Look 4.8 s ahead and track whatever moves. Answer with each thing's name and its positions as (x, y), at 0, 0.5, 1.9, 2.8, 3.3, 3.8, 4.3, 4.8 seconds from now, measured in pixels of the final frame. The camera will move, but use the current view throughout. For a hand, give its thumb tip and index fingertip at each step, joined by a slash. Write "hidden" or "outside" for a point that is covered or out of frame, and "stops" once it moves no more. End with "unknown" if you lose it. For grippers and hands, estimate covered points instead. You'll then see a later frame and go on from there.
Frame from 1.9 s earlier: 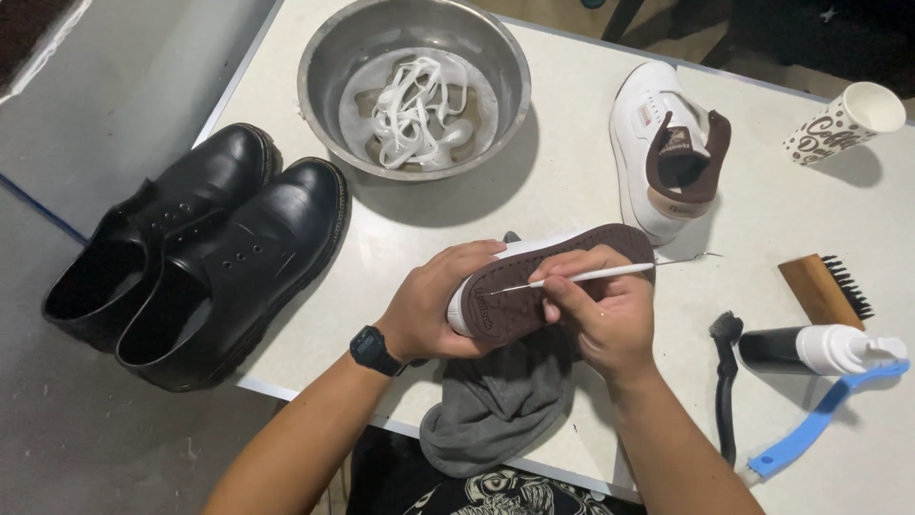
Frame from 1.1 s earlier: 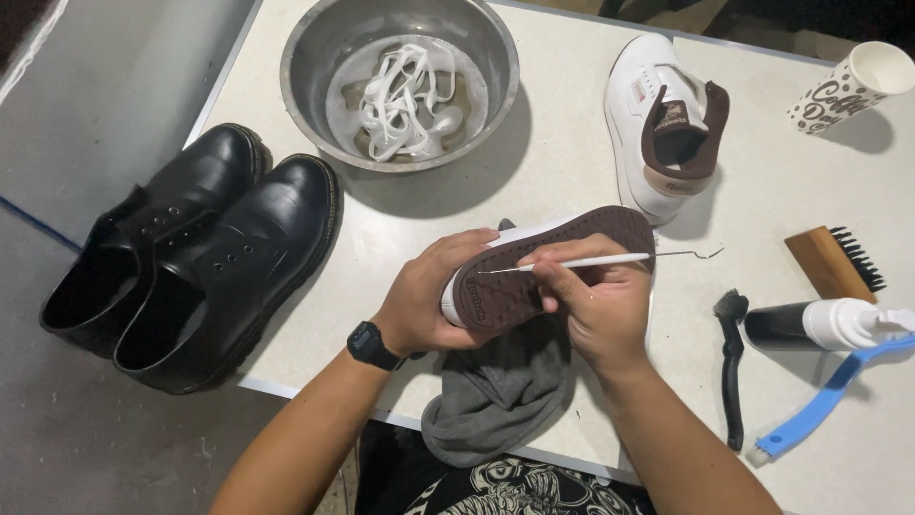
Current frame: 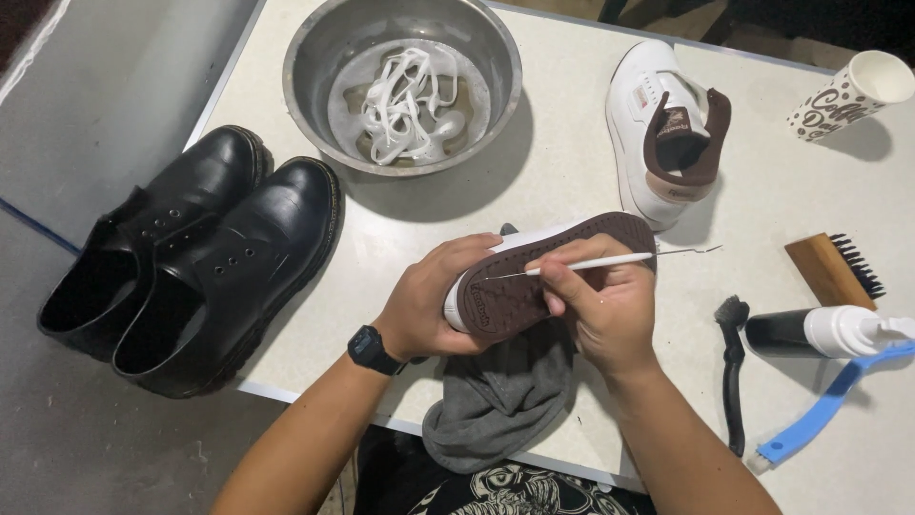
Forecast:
white-handled metal pick: (592, 263) (599, 265) (603, 270) (602, 275) stops
right hand: (544, 263)/(548, 262) (546, 265)/(553, 266) (550, 274)/(557, 279) (550, 279)/(555, 284) (550, 284)/(555, 289) (540, 293)/(546, 295) (541, 288)/(547, 288) (544, 287)/(550, 289)

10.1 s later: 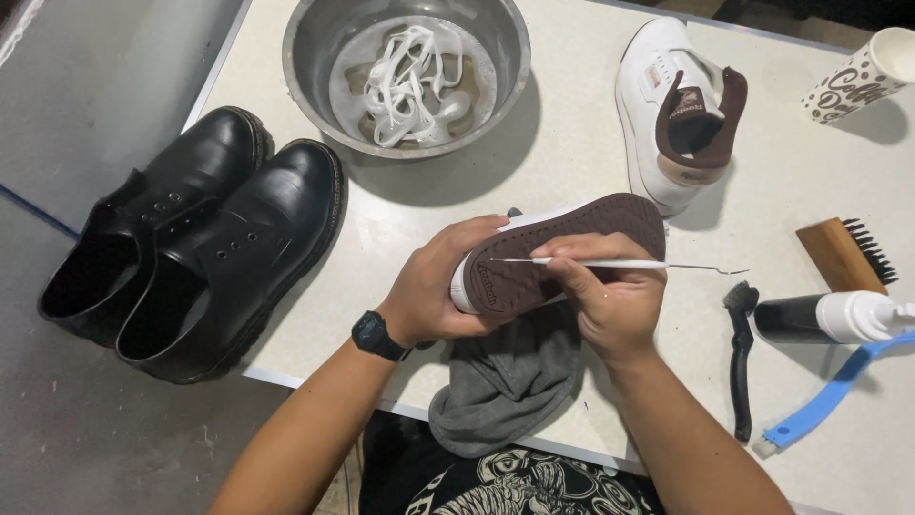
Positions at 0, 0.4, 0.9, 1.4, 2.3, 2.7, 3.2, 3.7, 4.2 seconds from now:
white-handled metal pick: (608, 263) (613, 259) (613, 261) (610, 263) (615, 261) (611, 263) (612, 259) (623, 242) (619, 271)
right hand: (550, 257)/(559, 256) (560, 253)/(568, 254) (563, 258)/(566, 257) (556, 262)/(561, 263) (561, 259)/(566, 262) (559, 259)/(564, 261) (555, 255)/(565, 256) (584, 239)/(595, 246) (563, 271)/(578, 272)

